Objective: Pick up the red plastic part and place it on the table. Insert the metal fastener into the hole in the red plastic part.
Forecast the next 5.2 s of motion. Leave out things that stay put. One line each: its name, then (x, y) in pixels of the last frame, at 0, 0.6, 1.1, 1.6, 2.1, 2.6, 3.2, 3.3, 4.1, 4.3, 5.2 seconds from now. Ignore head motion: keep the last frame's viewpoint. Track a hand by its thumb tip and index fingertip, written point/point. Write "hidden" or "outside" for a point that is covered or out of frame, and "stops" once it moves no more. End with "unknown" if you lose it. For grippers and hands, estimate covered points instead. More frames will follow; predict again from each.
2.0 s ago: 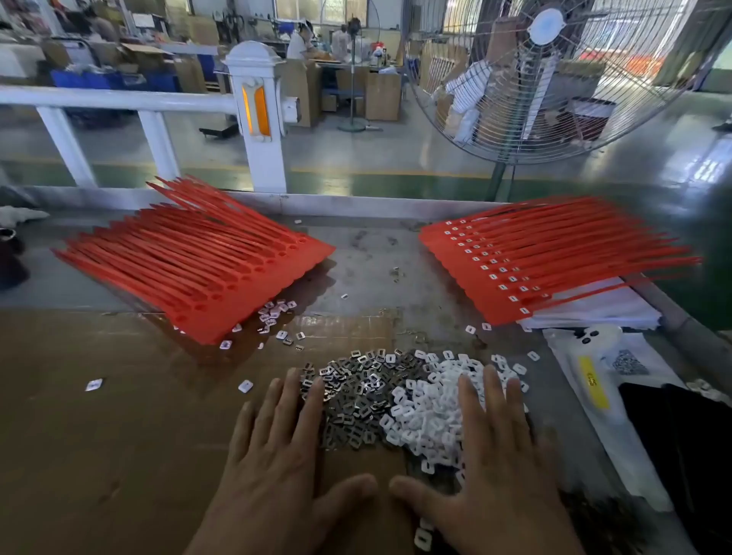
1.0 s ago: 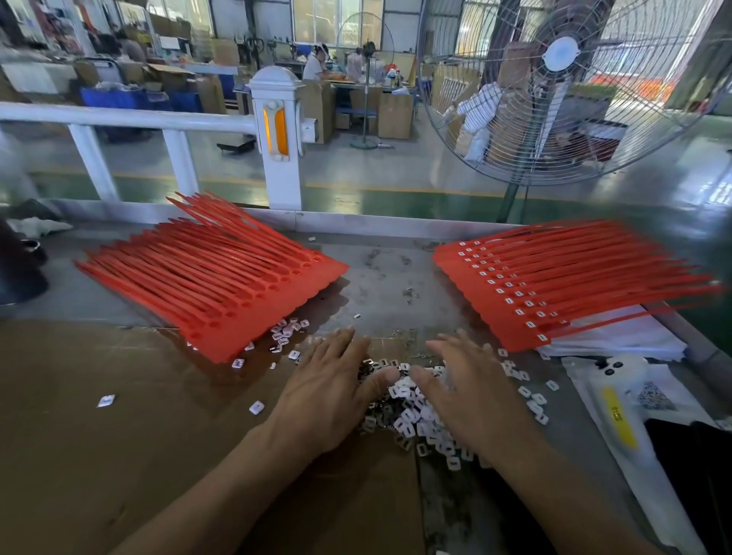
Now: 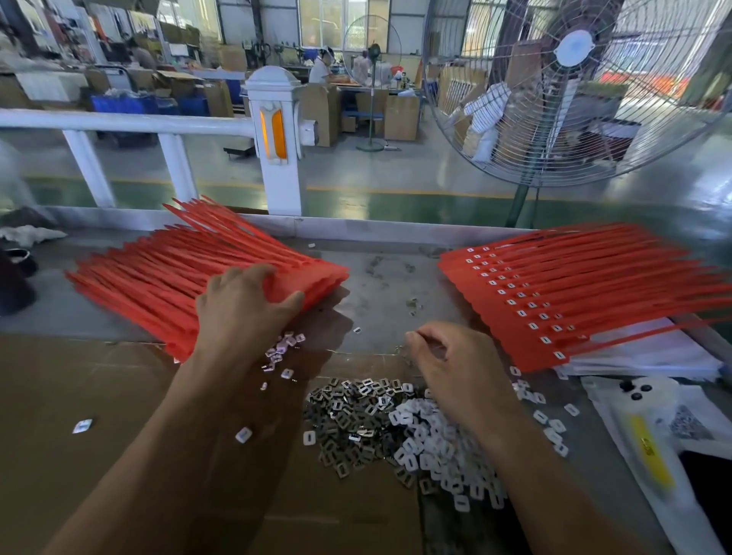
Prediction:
red plastic seal strip: (261, 272) (383, 289) (377, 327) (369, 341) (363, 338) (342, 332) stops
small metal fastener: hidden hidden hidden hidden (344, 416) (347, 373) (365, 346) (367, 345) (365, 338) (363, 337) (373, 332)
left hand: (303, 292)/(277, 269) (395, 352)/(395, 296) (362, 369)/(356, 314) (330, 346)/(300, 316) (327, 350)/(309, 314) (337, 333)/(343, 326) (363, 357)/(368, 337) (362, 356)/(368, 335) (364, 345)/(358, 341) (361, 340)/(357, 338) (368, 344)/(367, 349)
right hand: (410, 331)/(407, 337) (482, 283)/(459, 288) (462, 325)/(463, 315) (454, 351)/(471, 345) (336, 419)/(335, 397) (347, 375)/(345, 376) (369, 349)/(360, 338) (370, 348)/(361, 338) (370, 342)/(363, 332) (369, 342)/(363, 334) (376, 334)/(370, 328)

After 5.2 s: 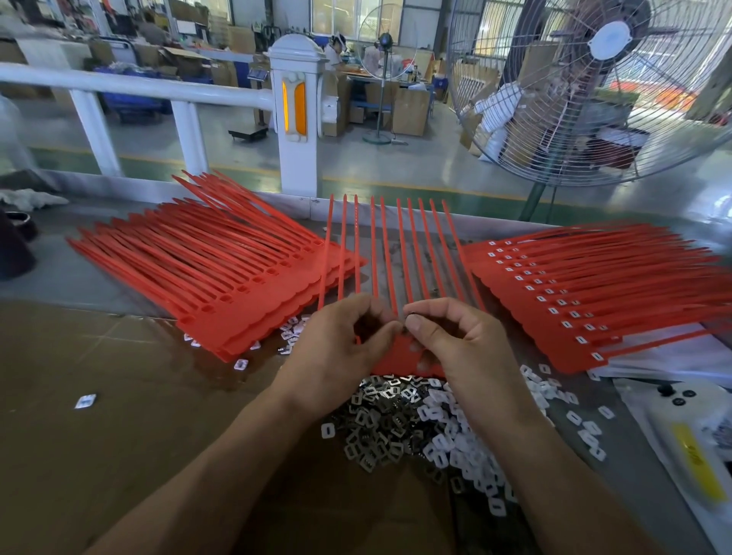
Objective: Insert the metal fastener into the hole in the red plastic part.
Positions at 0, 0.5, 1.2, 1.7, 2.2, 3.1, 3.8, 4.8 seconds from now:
small metal fastener: (399, 324) (405, 331) (340, 304) (327, 327) (328, 331) hidden hidden hidden
small metal fastener: hidden hidden hidden hidden hidden (390, 328) (386, 333) (349, 333)
small metal fastener: (406, 316) (409, 316) (415, 341) (419, 341) (416, 341) hidden hidden hidden
left hand: (401, 328)/(399, 334) (404, 339)/(405, 329) (337, 303)/(335, 306) (325, 325)/(326, 318) (328, 328)/(328, 324) (368, 334)/(377, 313) (379, 333)/(386, 321) (345, 325)/(348, 320)
right hand: (408, 319)/(404, 311) (411, 321)/(407, 312) (419, 339)/(411, 333) (423, 339)/(415, 337) (419, 339)/(413, 336) (392, 333)/(389, 331) (392, 335)/(383, 336) (409, 330)/(405, 337)

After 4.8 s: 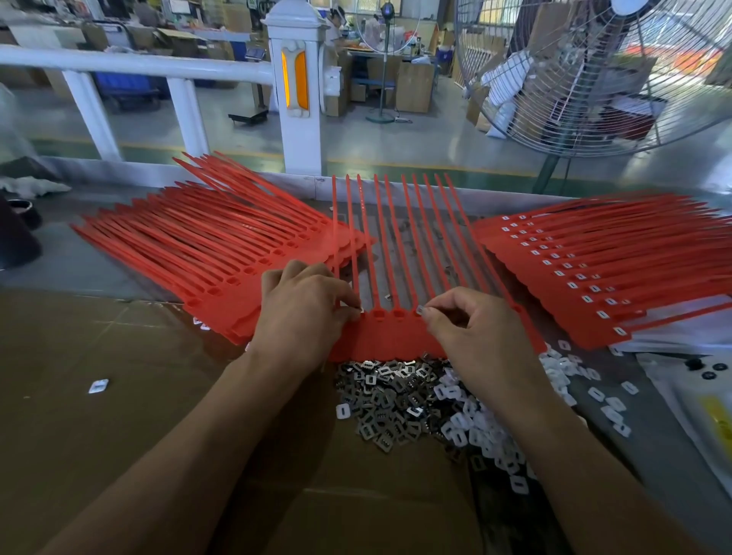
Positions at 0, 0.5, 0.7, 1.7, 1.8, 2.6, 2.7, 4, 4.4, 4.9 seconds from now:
small metal fastener: hidden (419, 306) (411, 310) (382, 309) stops
small metal fastener: hidden hidden hidden hidden hidden (380, 371) (380, 372) (401, 342) (401, 334) (401, 306)
left hand: (358, 304)/(360, 300) (387, 302)/(394, 287) (404, 314)/(409, 293) (381, 306)/(381, 299) (380, 306)/(382, 302) (355, 295)/(370, 288) (355, 294)/(370, 288) (376, 317)/(396, 315) (399, 325)/(396, 329) (397, 305)/(401, 326)
right hand: (424, 307)/(421, 315) (423, 304)/(414, 312) (415, 309)/(406, 322) (427, 306)/(422, 316) (427, 306)/(420, 315) (379, 370)/(381, 366) (377, 378)/(377, 365) (401, 336)/(390, 332) (405, 326)/(399, 325) (407, 312)/(400, 306)

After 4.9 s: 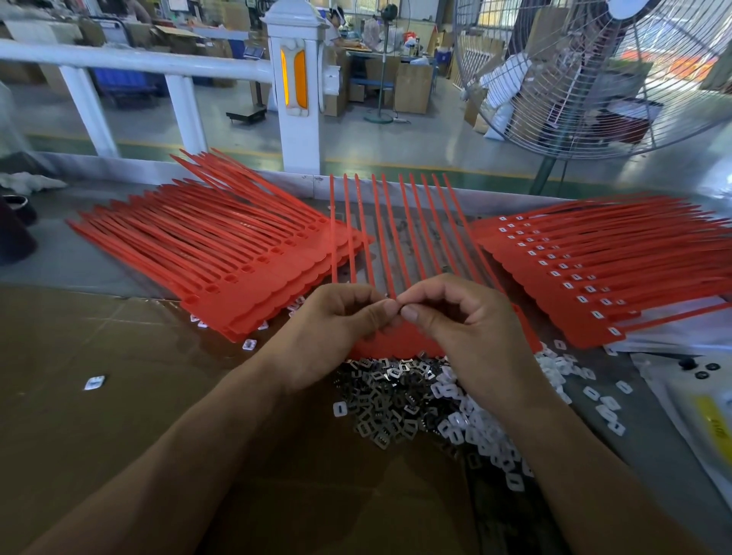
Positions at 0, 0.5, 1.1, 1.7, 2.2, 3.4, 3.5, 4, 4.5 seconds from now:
small metal fastener: hidden hidden hidden hidden hidden (361, 362) (362, 363) (409, 304) (417, 308)
left hand: (394, 303)/(398, 325) (392, 295)/(391, 314) (332, 285)/(339, 283) (332, 297)/(333, 296) stops
right hand: (404, 311)/(396, 304) (396, 312)/(394, 295) (405, 303)/(400, 299) (397, 311)/(388, 301) (405, 320)/(393, 313) (362, 359)/(360, 359) (362, 355)/(361, 358) (412, 309)/(407, 314) (420, 302)/(416, 307)

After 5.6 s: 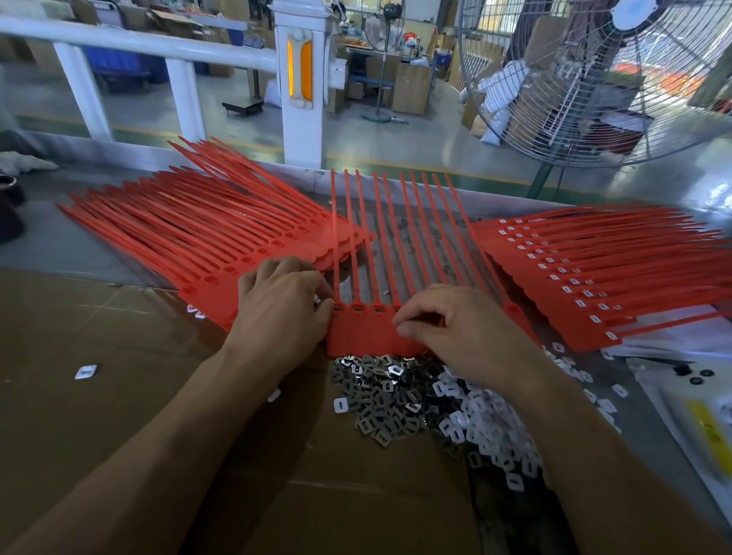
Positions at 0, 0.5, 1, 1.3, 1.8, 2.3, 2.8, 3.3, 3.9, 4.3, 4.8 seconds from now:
small metal fastener: hidden hidden hidden hidden (376, 360) (438, 301) (435, 307) stops
right hand: (398, 326)/(392, 326) (378, 363)/(374, 361) (380, 362)/(383, 360) (388, 352)/(388, 353) (381, 362)/(380, 359) (439, 297)/(436, 302) (439, 301)/(436, 309) (433, 301)/(433, 304) (442, 311)/(432, 310) (437, 312)/(434, 311) (435, 309)/(436, 310)

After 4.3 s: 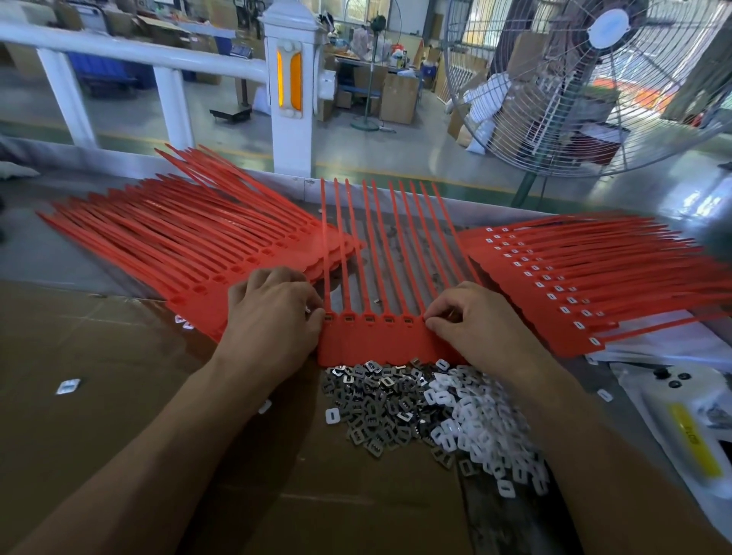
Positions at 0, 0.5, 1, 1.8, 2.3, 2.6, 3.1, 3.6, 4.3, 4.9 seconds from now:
small metal fastener: hidden hidden hidden (368, 368) (379, 344) (451, 305) (442, 313) (444, 316) hidden hidden
right hand: (428, 320)/(425, 319) (426, 317)/(427, 318) (413, 327)/(410, 326) (370, 367)/(373, 363) (385, 345)/(377, 344) (454, 304)/(450, 305) (445, 309)/(438, 309) (461, 312)/(445, 307) (426, 335)/(419, 333) (399, 355)/(412, 359)

